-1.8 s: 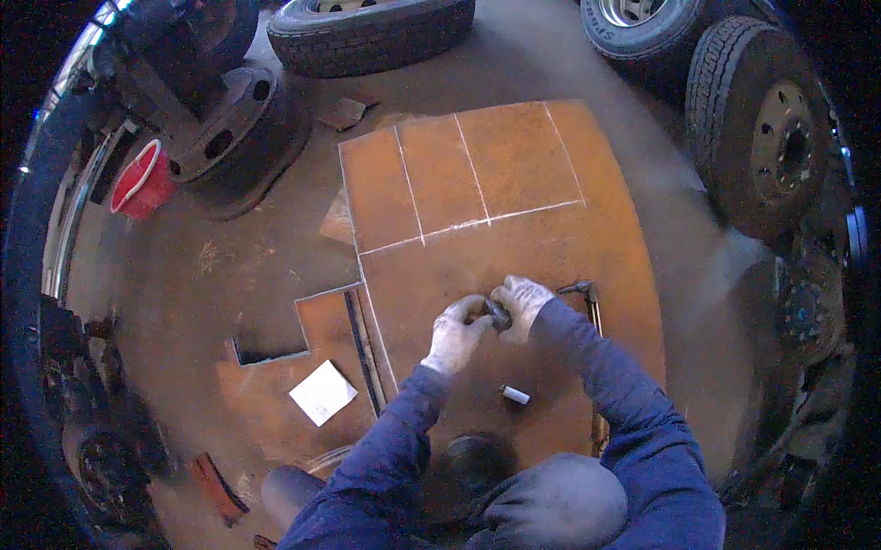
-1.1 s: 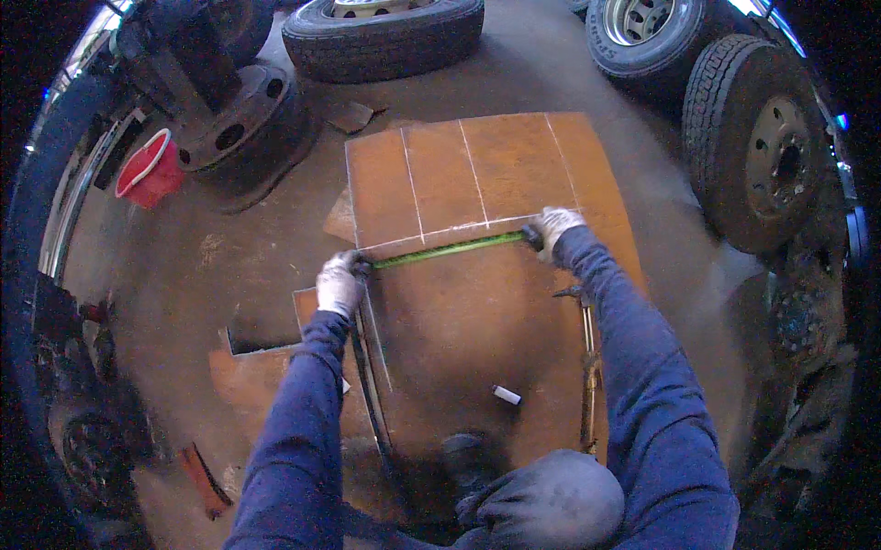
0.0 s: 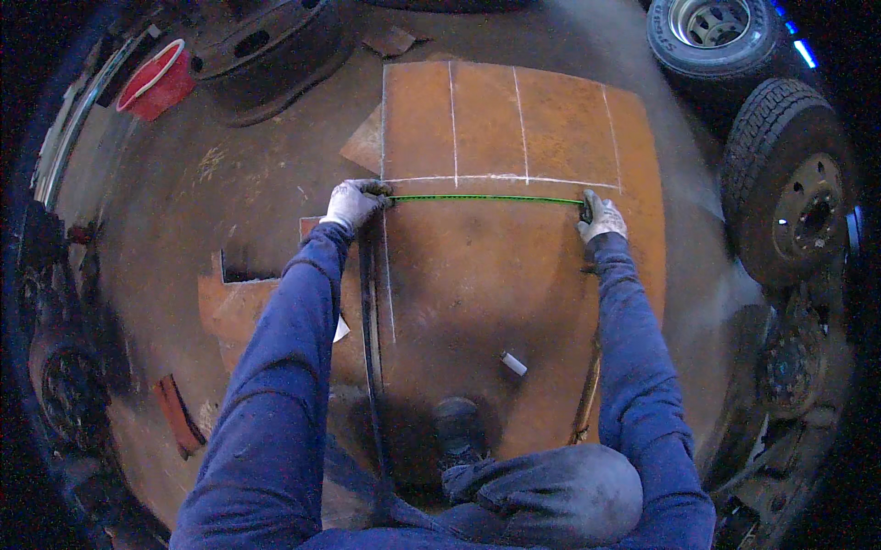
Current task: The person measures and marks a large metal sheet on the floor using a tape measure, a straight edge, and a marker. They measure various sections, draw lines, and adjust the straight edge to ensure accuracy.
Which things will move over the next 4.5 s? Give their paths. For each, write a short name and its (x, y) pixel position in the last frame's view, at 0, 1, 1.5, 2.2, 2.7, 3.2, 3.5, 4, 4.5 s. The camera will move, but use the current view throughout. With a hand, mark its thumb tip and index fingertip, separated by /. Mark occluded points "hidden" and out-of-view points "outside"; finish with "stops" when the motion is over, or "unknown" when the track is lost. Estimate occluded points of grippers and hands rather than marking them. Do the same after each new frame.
tape measure with green blade: (585, 210) (567, 214) (562, 200) (559, 198) (563, 199) (549, 194) (525, 228) (408, 339) (261, 357)
small chalk marker: hidden (536, 236) (527, 199) hidden hidden hidden hidden hidden hidden
left hand: (387, 199)/(386, 190) (382, 202)/(380, 192) (380, 202)/(378, 192) (378, 201)/(375, 192) (379, 201)/(378, 193) (378, 192)/(375, 181) (390, 153)/(384, 130) (423, 337)/(417, 341) (257, 323)/(268, 332)
right hand: (583, 225)/(591, 188) (535, 240)/(532, 231) (525, 201)/(527, 197) (524, 195)/(532, 199) (530, 200)/(536, 195) (538, 201)/(538, 185) (517, 230)/(516, 217) (486, 307)/(484, 308) (355, 292)/(367, 291)

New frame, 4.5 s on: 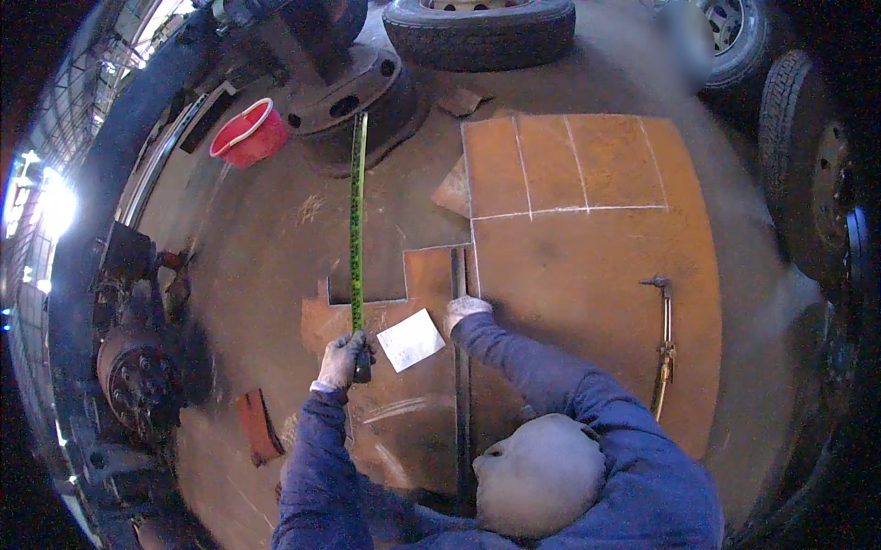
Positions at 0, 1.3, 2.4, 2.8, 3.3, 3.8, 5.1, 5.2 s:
tape measure with green blade: (361, 363) (429, 267) (429, 267) (432, 266) (430, 267) (430, 265) (462, 376) (469, 372)
long metal straight edge: (461, 378) (478, 410) stops
left hand: (361, 334)/(370, 343) (438, 263)/(425, 264) (432, 266)/(420, 266) (435, 263)/(425, 265) (434, 265)/(423, 265) (435, 264)/(425, 262) (464, 355)/(472, 362) (467, 350)/(477, 362)
right hand: (446, 316)/(456, 316) (599, 250)/(600, 250) (595, 250)/(597, 252) (599, 250)/(600, 251) (597, 248)/(599, 249) (598, 249)/(600, 249) (481, 390)/(471, 380) (490, 414)/(482, 403)

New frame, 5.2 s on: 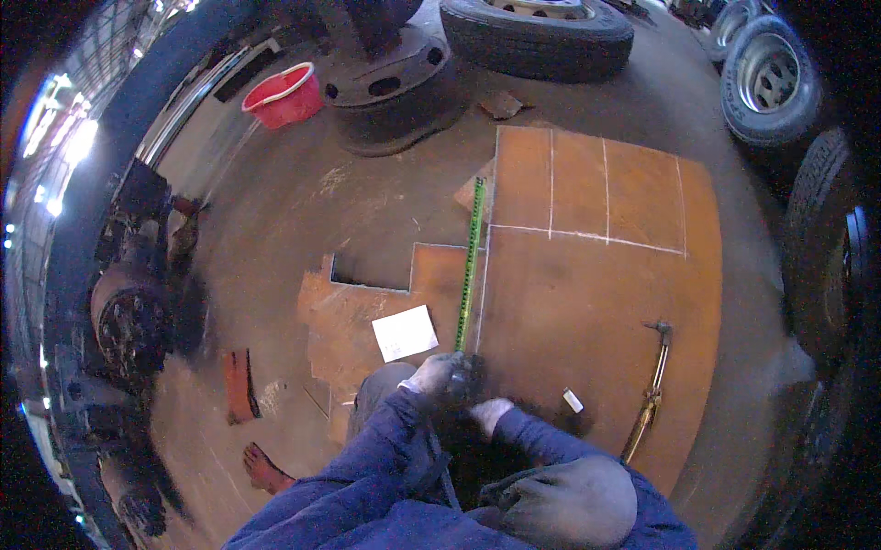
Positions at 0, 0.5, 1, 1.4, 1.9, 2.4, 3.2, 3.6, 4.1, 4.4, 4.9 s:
tape measure with green blade: (458, 377) (465, 389) (456, 384) (469, 395) (470, 391) (256, 339) (281, 378) (297, 335) (305, 319) stops
left hand: (461, 356)/(468, 368) (469, 374)/(476, 377) (463, 365)/(472, 374) (478, 394)/(483, 392) (477, 380)/(481, 383) (260, 314)/(265, 326) (292, 365)/(290, 373) (306, 335)/(296, 332) (313, 318)/(304, 313) stops
right hand: (470, 422)/(465, 409) (484, 408)/(482, 398) (487, 393)/(473, 374) (498, 389)/(492, 381) (502, 379)/(495, 374) (493, 355)/(494, 349) (474, 437)/(487, 431) (532, 455)/(543, 450) (552, 496)/(563, 494) (556, 492)/(568, 488) (552, 488)/(558, 485)

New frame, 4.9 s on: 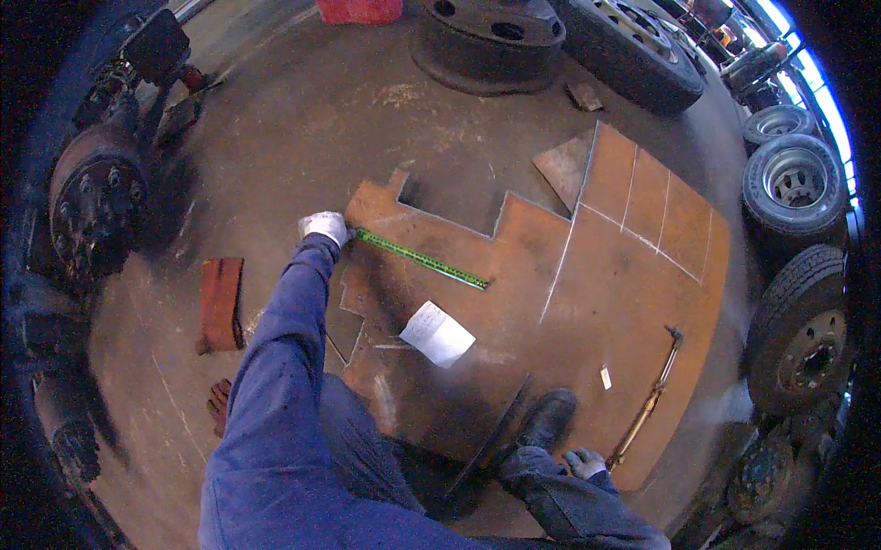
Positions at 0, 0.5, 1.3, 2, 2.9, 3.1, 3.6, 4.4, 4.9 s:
tape measure with green blade: (344, 231) (340, 317) (432, 351) hidden hidden hidden hidden hidden (436, 261)
long metal straight edge: (493, 434) (485, 438) (573, 337) (345, 168) (417, 279) (424, 284) (406, 270) (457, 301) (423, 230)
white paper note: (436, 334) (436, 334) (436, 334) (436, 334) (588, 350) (591, 348) (604, 341) stops
left hand: (352, 233)/(334, 228) (380, 296)/(375, 305) (472, 338)/(476, 327) (353, 293)/(348, 280) (407, 323)/(398, 318) (402, 332)/(394, 329) (389, 328)/(387, 325) (450, 342)/(444, 341) (436, 242)/(434, 247)
right hand: (566, 456)/(566, 455) (498, 408)/(514, 405) (615, 266)/(610, 274) (488, 192)/(492, 187) (617, 320)/(620, 316) (616, 339)/(621, 339) (631, 338)/(635, 337) (564, 331)/(561, 324) (506, 278)/(505, 265)

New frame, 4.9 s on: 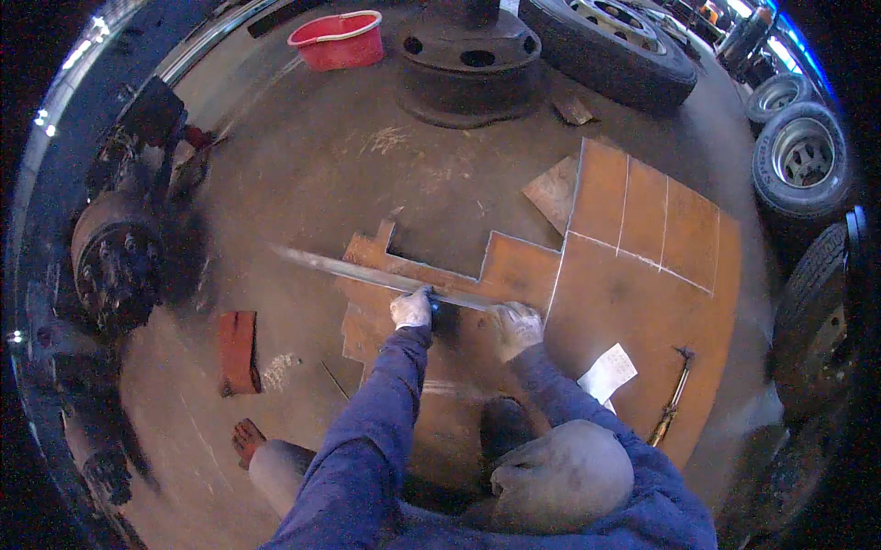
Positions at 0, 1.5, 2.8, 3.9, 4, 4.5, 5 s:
long metal straight edge: (406, 285) (424, 277) (466, 315) (461, 324) stops
small chalk marker: hidden hidden (476, 350) (489, 296) (487, 297) (487, 293) (481, 279)
left hand: (428, 289)/(429, 294) (449, 285)/(440, 298) (444, 373)/(438, 375) (441, 394)/(437, 370) (438, 396)/(434, 372) stops
right hand: (494, 323)/(493, 310) (513, 323)/(508, 304) (476, 351)/(479, 347) (492, 295)/(497, 295) (488, 295)/(492, 295) (487, 295)/(492, 294) (482, 280)/(489, 276)

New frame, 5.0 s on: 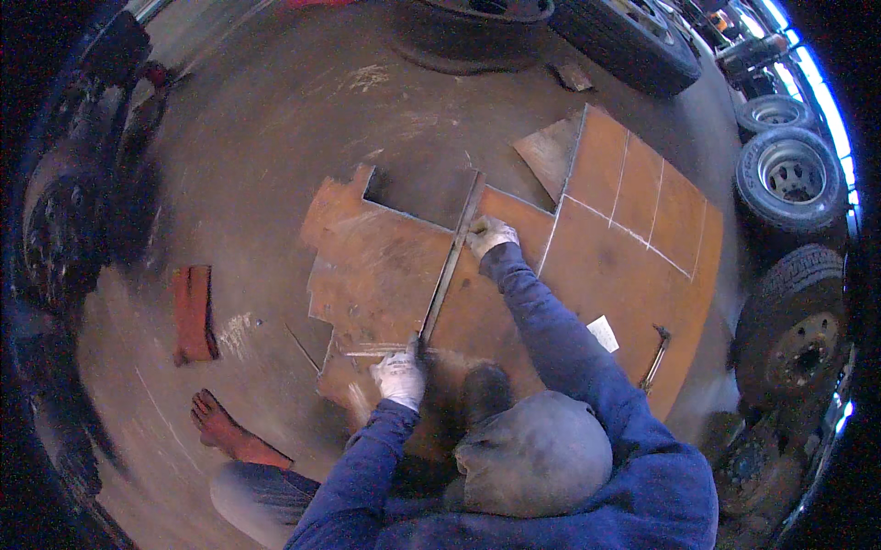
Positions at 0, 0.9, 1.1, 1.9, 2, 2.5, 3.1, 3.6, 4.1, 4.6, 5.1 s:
tape measure with green blade: hidden hidden hidden hidden hidden hidden hidden hidden (397, 404) (423, 388) (409, 382)
long metal straight edge: (443, 285) (442, 292) (440, 293) (446, 281) (445, 282) (444, 283) (371, 288) (333, 347) stops
left hand: (417, 360)/(412, 340) (415, 359)/(414, 333) (414, 362)/(413, 336) (411, 359)/(412, 337) (410, 359)/(410, 337) (415, 356)/(410, 338) (371, 359)/(366, 355) (367, 388)/(359, 388) (399, 358)/(389, 348) (442, 383)/(421, 359) (412, 365)/(408, 379)
right hand: (469, 235)/(476, 231) (460, 275)/(466, 271) (465, 237)/(473, 236) (561, 238)/(563, 222) (543, 255)/(551, 232) (538, 243)/(548, 225) (459, 356)/(461, 346) (454, 362)/(456, 350) (432, 377)/(424, 361) (431, 393)/(421, 385) (470, 227)/(466, 222)

